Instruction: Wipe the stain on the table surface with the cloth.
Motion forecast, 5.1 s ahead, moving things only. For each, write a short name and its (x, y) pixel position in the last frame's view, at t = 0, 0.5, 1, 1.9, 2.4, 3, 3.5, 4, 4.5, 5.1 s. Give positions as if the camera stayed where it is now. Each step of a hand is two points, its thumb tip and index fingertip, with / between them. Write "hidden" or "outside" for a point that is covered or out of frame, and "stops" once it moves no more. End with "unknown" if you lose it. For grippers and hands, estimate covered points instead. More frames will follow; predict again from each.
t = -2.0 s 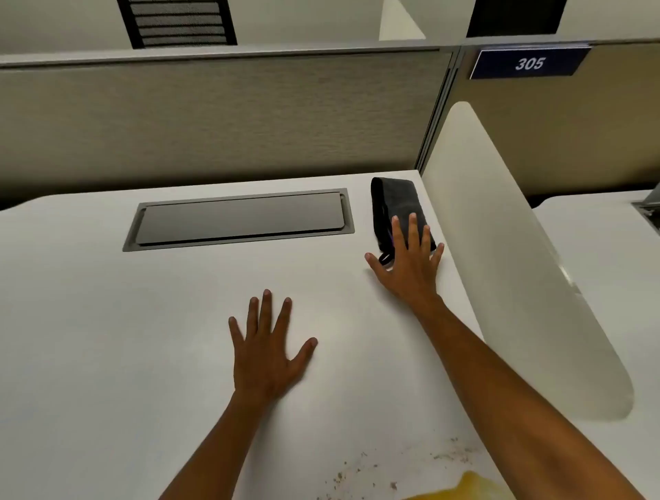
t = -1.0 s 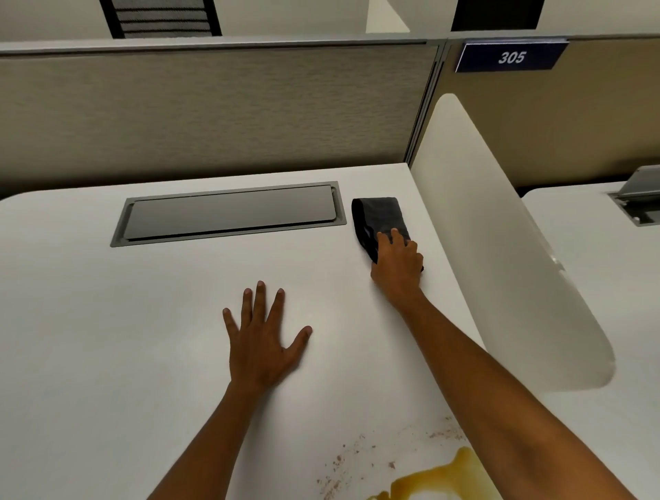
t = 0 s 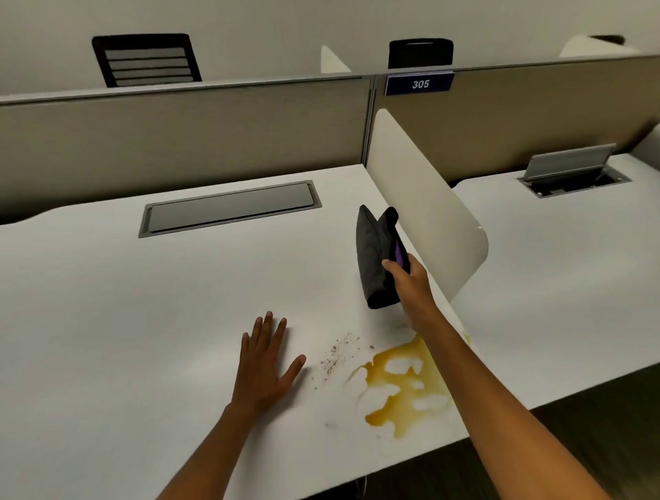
dark gray folded cloth: (382, 258) (372, 391) (296, 476) (319, 396) (293, 447) (325, 403) (324, 357) (370, 325) (335, 357) (438, 315)
left hand: (302, 357)/(282, 319) (274, 414)/(263, 365) (242, 429)/(237, 387) (248, 414)/(237, 376) (242, 417)/(237, 376) (269, 399)/(251, 361) (282, 368)/(270, 336) (282, 369)/(271, 338) (279, 368)/(270, 337) (295, 357)/(284, 326)
right hand: (383, 261)/(387, 250) (377, 399)/(382, 377) outside/(286, 461) (295, 408)/(306, 365) (263, 495)/(276, 427) (299, 428)/(310, 377) (308, 372)/(308, 330) (353, 337)/(352, 302) (321, 369)/(318, 329) (426, 323)/(424, 294)

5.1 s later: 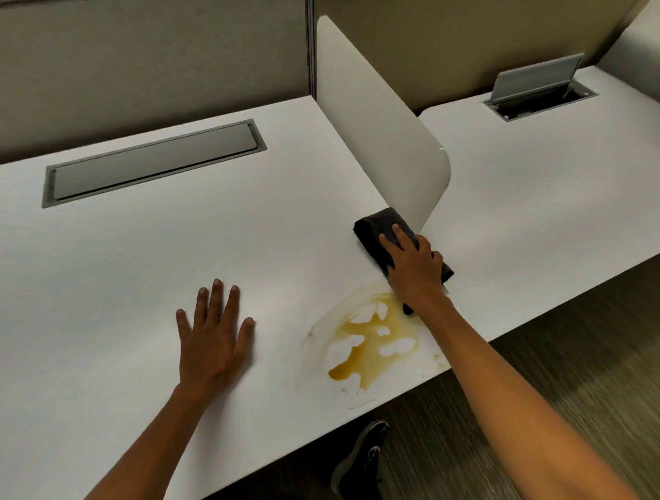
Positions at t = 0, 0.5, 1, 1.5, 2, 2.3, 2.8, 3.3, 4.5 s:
dark gray folded cloth: (401, 255) (309, 330) (344, 297) (411, 270) (314, 357) (377, 362) (298, 353) (350, 287) (362, 355)
left hand: (246, 320)/(232, 289) (234, 326)/(225, 293) (248, 338)/(235, 303) (248, 336)/(236, 302) (247, 339)/(241, 304) (261, 345)/(255, 309) stops
right hand: (390, 265)/(385, 234) (294, 360)/(288, 319) (329, 315)/(327, 277) (391, 280)/(396, 247) (302, 401)/(291, 350) (369, 398)/(360, 347) (285, 383)/(277, 337) (339, 305)/(332, 267) (359, 389)/(347, 340)

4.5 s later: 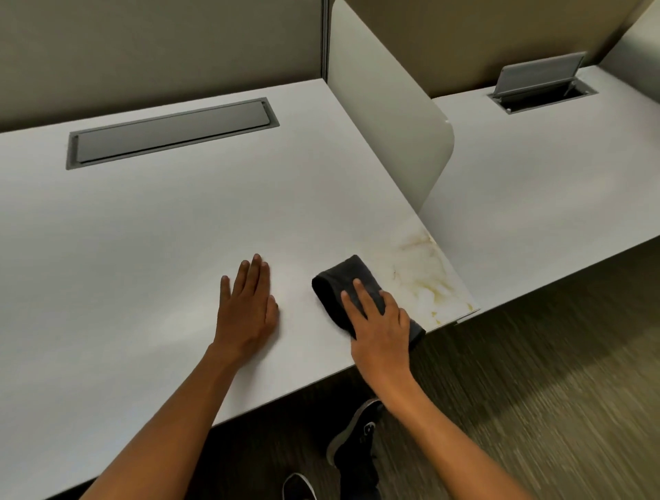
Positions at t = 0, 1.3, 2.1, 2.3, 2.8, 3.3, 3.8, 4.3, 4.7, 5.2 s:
dark gray folded cloth: (365, 310) (378, 280) (420, 239) (399, 244) (410, 295) (429, 248) (437, 285) (395, 208) (401, 279) (408, 255)
left hand: (269, 297)/(263, 266) (314, 270)/(305, 241) stops
right hand: (361, 341)/(352, 296) (370, 303)/(363, 264) (406, 249)/(403, 217) (397, 263)/(381, 232) (402, 318)/(394, 278) (418, 259)/(412, 228) (423, 303)/(418, 264) (379, 219)/(375, 192) (392, 303)/(382, 264) (397, 272)/(391, 237)

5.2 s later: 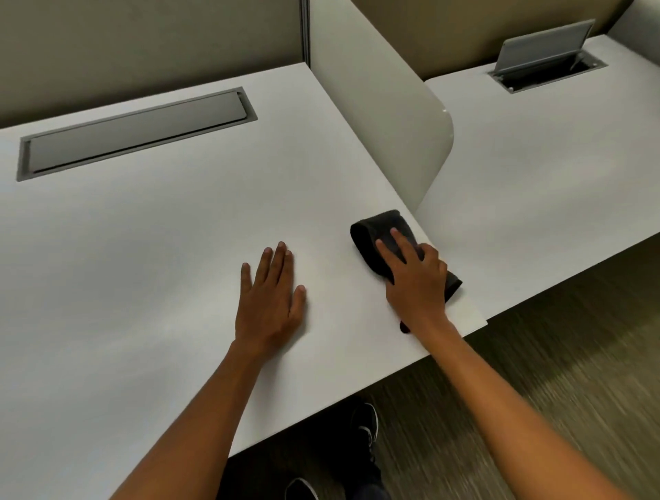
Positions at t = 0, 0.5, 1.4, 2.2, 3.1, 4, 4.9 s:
dark gray folded cloth: (404, 264) (331, 239) (336, 249) (246, 335) (348, 261) (435, 279) (390, 235)
left hand: (298, 287)/(286, 253) (282, 281)/(261, 245) (209, 337)/(174, 303) (201, 341)/(181, 302) stops
right hand: (392, 283)/(385, 245) (331, 257)/(310, 229) (338, 265)/(320, 238) (240, 364)/(219, 326) (342, 279)/(326, 240) (423, 297)/(418, 257) (379, 254)/(373, 219)

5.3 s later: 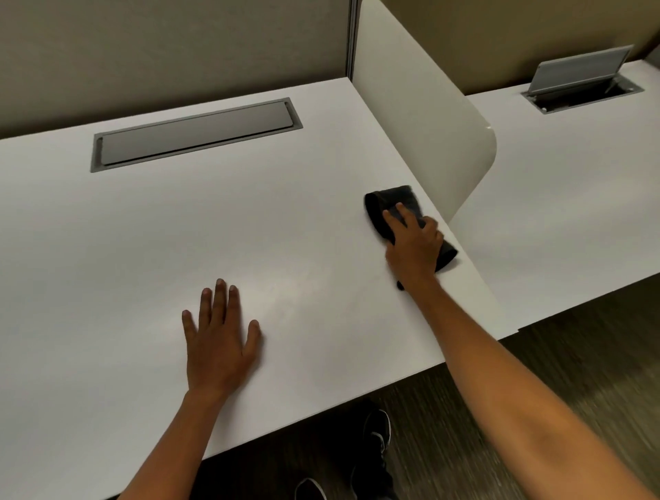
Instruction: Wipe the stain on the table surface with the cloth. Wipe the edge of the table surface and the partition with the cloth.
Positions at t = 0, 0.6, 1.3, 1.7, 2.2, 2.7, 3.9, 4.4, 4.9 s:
dark gray folded cloth: (408, 232) (310, 342) (408, 317) (323, 373) (531, 431) (434, 467) (385, 400) (479, 350) (434, 374)
left hand: (252, 322)/(231, 290) (249, 324)/(226, 289) (259, 325)/(232, 294) (253, 321)/(232, 304) (333, 350)/(309, 306) (368, 342)/(351, 302) (341, 334)/(349, 298) (347, 340)/(354, 302) (347, 338)/(354, 300)
right hand: (397, 247)/(387, 217) (305, 364)/(290, 331) (395, 341)/(393, 298) (306, 409)/(305, 364) (533, 428)/(545, 409) (453, 471)/(431, 448) (374, 385)/(419, 395) (470, 339)/(508, 349) (421, 364)/(467, 373)

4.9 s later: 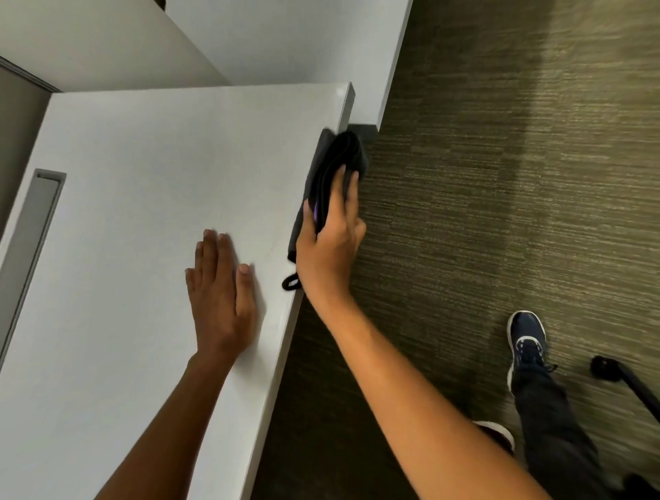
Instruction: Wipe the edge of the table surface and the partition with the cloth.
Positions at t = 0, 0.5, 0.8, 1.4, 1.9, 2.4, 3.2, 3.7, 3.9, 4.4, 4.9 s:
dark gray folded cloth: (325, 201) (309, 268) (345, 121) (312, 239) (321, 191) (348, 79) (337, 80) (340, 81) (346, 78) (377, 46) (378, 73)
left hand: (239, 267)/(218, 235) (235, 268)/(219, 236) (241, 267)/(219, 235) (238, 267)/(218, 235) (239, 267)/(219, 235) (241, 266)/(205, 236) (239, 264)/(205, 239) (236, 213)/(196, 204) (274, 134)/(232, 128) (289, 98)/(243, 97) (284, 102)/(244, 103)
right hand: (308, 209)/(341, 166) (292, 270)/(323, 231) (328, 127)/(360, 92) (294, 253)/(318, 205) (306, 205)/(332, 159) (334, 92)/(354, 42) (324, 77)/(318, 57) (326, 76)/(319, 62) (330, 73)/(323, 67) (372, 24)/(362, 49) (375, 70)/(346, 69)

